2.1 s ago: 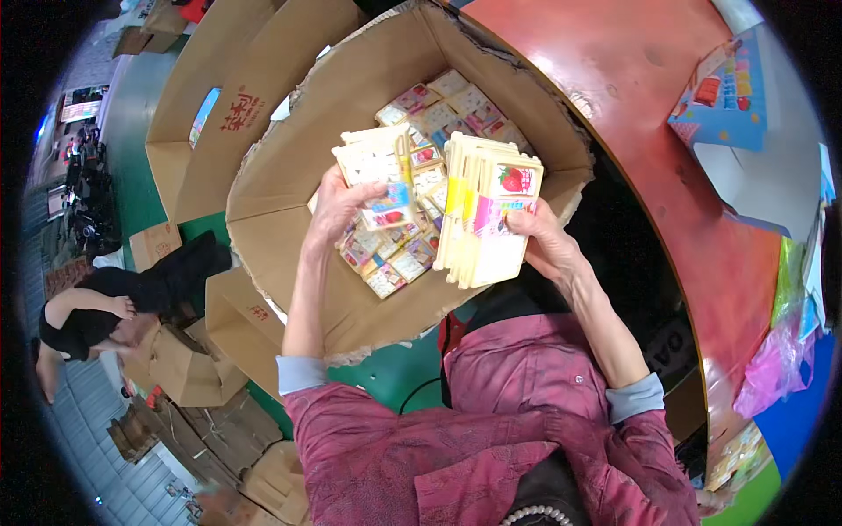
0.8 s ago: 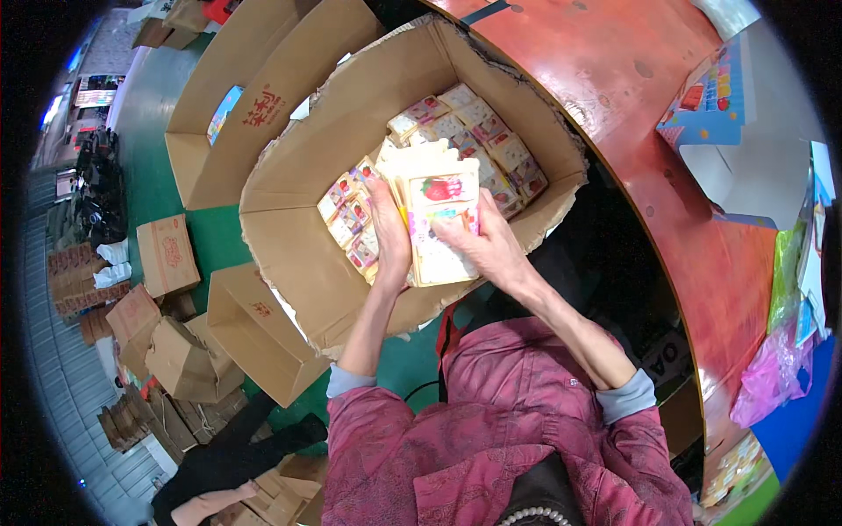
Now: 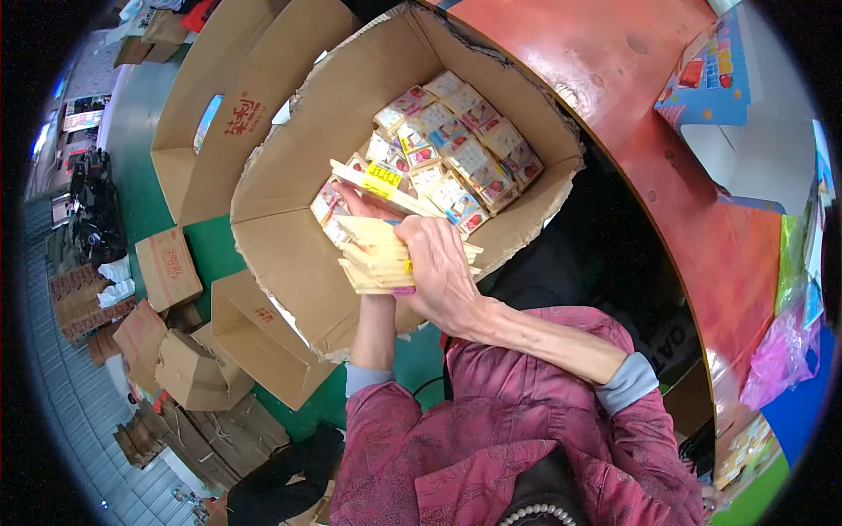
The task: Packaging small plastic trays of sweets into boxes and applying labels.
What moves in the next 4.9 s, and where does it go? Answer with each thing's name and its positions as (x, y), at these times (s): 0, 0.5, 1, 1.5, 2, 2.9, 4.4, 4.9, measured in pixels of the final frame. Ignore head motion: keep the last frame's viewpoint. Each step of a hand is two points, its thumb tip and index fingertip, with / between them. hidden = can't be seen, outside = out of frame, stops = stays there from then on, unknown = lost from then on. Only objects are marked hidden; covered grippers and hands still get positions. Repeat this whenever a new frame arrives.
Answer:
stack of sweet trays with pink-labelled top tray: (392, 256) (681, 287) (757, 277) stops
sweet tray with yellow label: (385, 191) (364, 198) (485, 183) (601, 245) (555, 300) (573, 268) (609, 221) (616, 235)
left hand: (327, 183)/(372, 174) (353, 170)/(378, 162) (451, 130)/(497, 137) (595, 185)/(607, 207) (548, 179)/(571, 246) (590, 236)/(592, 201) (574, 270)/(573, 216) (589, 248)/(595, 205)
right hand: (398, 280)/(403, 231) (676, 333)/(673, 269) (765, 266)/(755, 258) (721, 310)/(738, 287) (571, 332)/(593, 326) (579, 285)/(600, 284) (569, 305)/(579, 278) (639, 243)/(656, 220)

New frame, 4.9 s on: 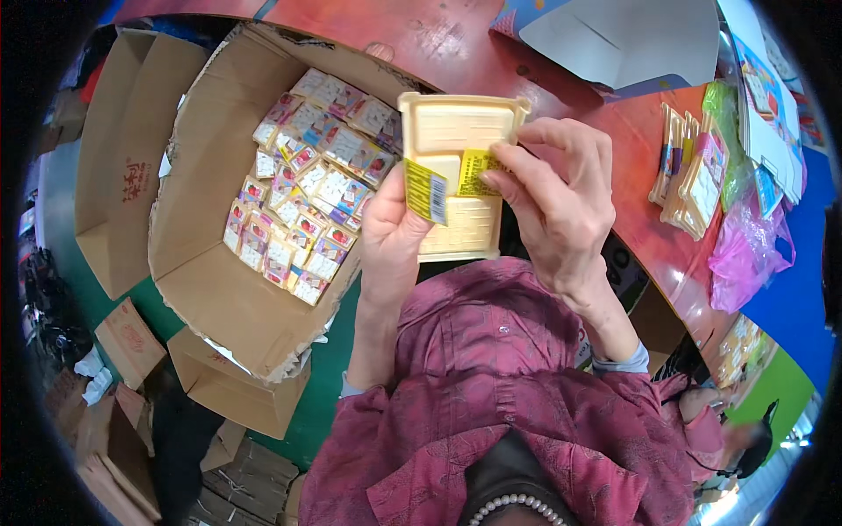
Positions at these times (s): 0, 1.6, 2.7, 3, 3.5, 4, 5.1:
sweet tray with yellow label: (460, 175) (474, 199) (497, 211) (484, 199) (479, 197) (479, 191) (444, 173)
left hand: (433, 199)/(436, 151) (479, 212)/(478, 178) (492, 227)/(491, 187) (486, 208)/(481, 173) (445, 191)/(467, 166) (465, 181)/(479, 167) (432, 168)/(443, 152)
right hand: (494, 175)/(497, 142) (523, 219)/(534, 208) (505, 181)/(541, 96) (493, 197)/(503, 139) (489, 192)/(500, 138) (486, 194)/(509, 133) (463, 211)/(505, 111)

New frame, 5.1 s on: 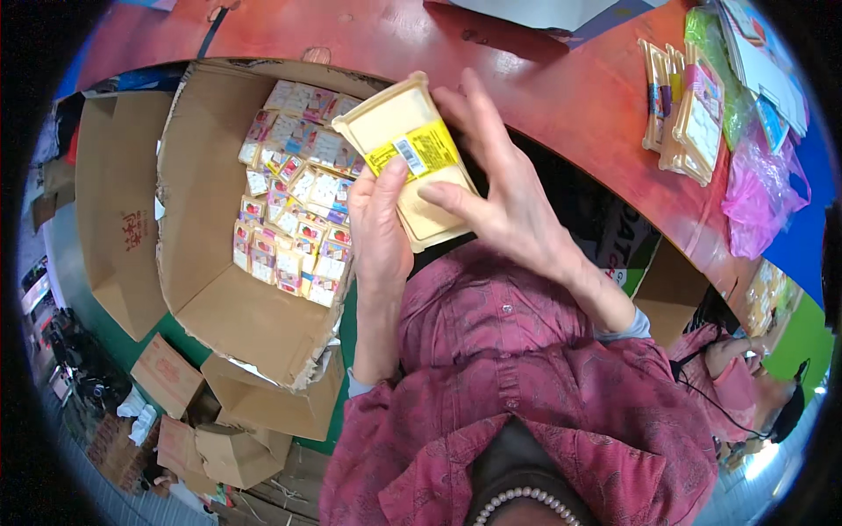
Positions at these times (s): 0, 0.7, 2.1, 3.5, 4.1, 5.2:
stack of sweet trays with pink-labelled top tray: (685, 109) (685, 109) (683, 96) (579, 127) (614, 125) (617, 142)
sweet tray with yellow label: (410, 160) (508, 152) (594, 139) (582, 120) (619, 123) (616, 147)
left hand: (394, 158)/(406, 138) (410, 164)/(407, 134) (586, 111)/(568, 86) (587, 164)/(570, 65) (597, 153)/(576, 79) (601, 177)/(592, 110)
right hand: (431, 197)/(455, 83) (542, 185)/(525, 147) (667, 115)/(714, 97) (609, 164)/(633, 108) (731, 202)/(711, 136) (670, 121)/(687, 99)

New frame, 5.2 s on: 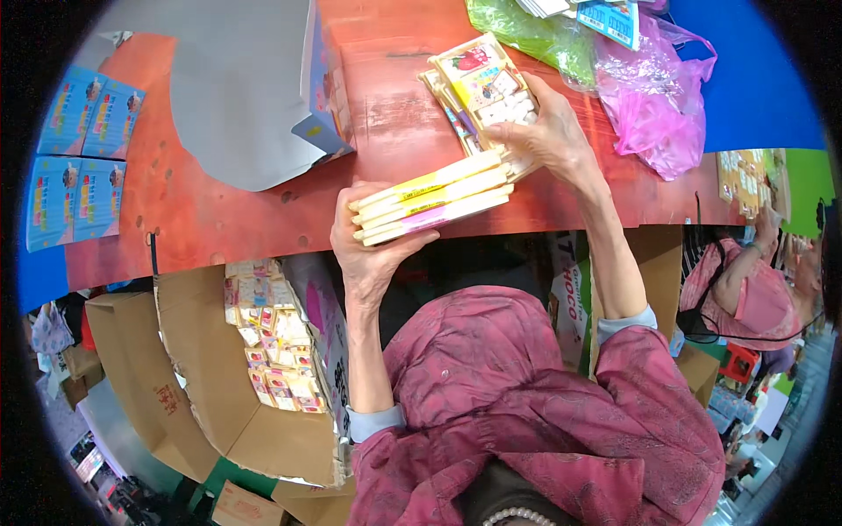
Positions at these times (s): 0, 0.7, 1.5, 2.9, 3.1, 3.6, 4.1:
stack of sweet trays with pink-labelled top tray: (432, 199) (409, 232) (431, 213) (363, 315) (349, 288) (428, 205) (620, 141)
sweet tray with yellow label: (433, 204) (412, 242) (432, 227) (360, 310) (361, 306) (431, 218) hidden
sweet tray with blue label: (450, 112) (450, 112) (450, 112) (450, 112) (450, 112) (450, 112) (489, 99)
left hand: (438, 236)/(389, 193) (419, 270)/(333, 186) (439, 257)/(369, 172) (368, 343)/(300, 295) (384, 344)/(245, 281) (439, 266)/(344, 177) (501, 99)/(455, 64)
right hand: (490, 127)/(503, 86) (463, 195)/(423, 159) (452, 172)/(427, 151) (381, 333)/(373, 218) (400, 316)/(383, 162) (464, 243)/(463, 146) (646, 191)/(628, 161)

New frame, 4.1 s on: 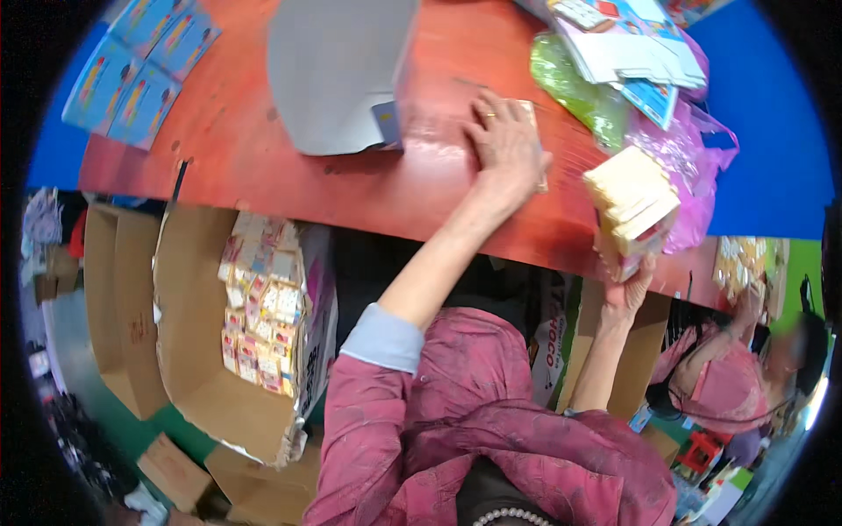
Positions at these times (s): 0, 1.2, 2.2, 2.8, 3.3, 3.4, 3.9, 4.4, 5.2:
stack of sweet trays with pink-labelled top tray: (631, 208) (487, 207) (396, 226) (370, 244) (336, 263) (317, 254) (247, 112) outside (351, 59)
open blue display box with white interior: (342, 76) (342, 76) (342, 76) (342, 76) (342, 76) (342, 76) (342, 76) (342, 76) (334, 61)
left hand: (539, 145)/(509, 104) (270, 259)/(261, 243) (387, 258)/(388, 207) (387, 261)/(362, 201) (352, 266)/(323, 205) (346, 271)/(307, 198) (181, 126)/(220, 79) outside (339, 39)/(337, 35)
right hand: (645, 256)/(635, 228) (543, 249)/(541, 201) (418, 293)/(456, 182) (398, 270)/(412, 209) (374, 291)/(369, 204) (369, 291)/(361, 189) (399, 92)/(376, 59) (408, 101)/(400, 72) (396, 98)/(387, 79)

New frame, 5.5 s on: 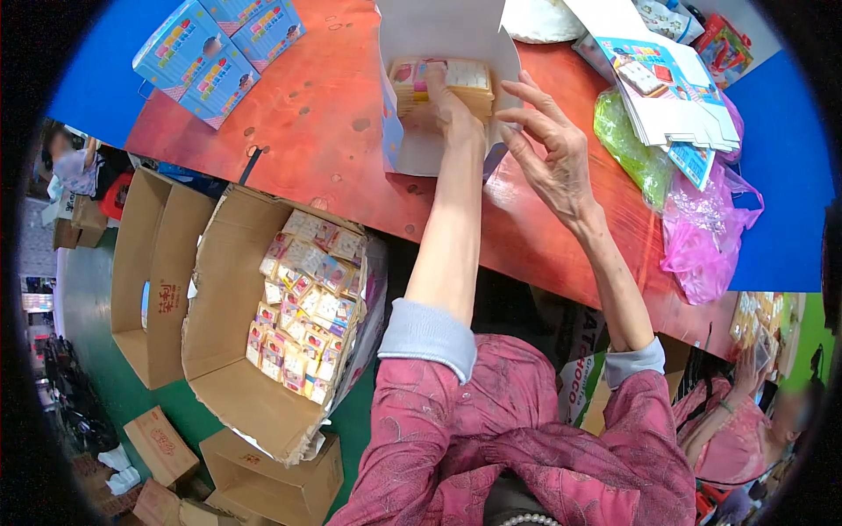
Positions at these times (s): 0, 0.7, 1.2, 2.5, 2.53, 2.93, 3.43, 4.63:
open blue display box with white interior: (447, 95) (442, 94) (443, 95) (448, 96) (450, 95) (446, 93) (447, 103) (428, 115)
left hand: (423, 70)/(440, 66) (456, 94)/(457, 88) (467, 98)/(472, 66) (460, 149)/(464, 139) (462, 145)/(465, 137) (469, 129)/(468, 126) (444, 172)/(446, 161) (387, 134)/(387, 107)
right hand: (505, 130)/(496, 119) (500, 125)/(489, 116) (508, 127)/(498, 118) (538, 58)/(546, 44) (528, 56)/(532, 44) (498, 63)/(494, 52) (495, 63)/(506, 24) (472, 93)/(459, 76)

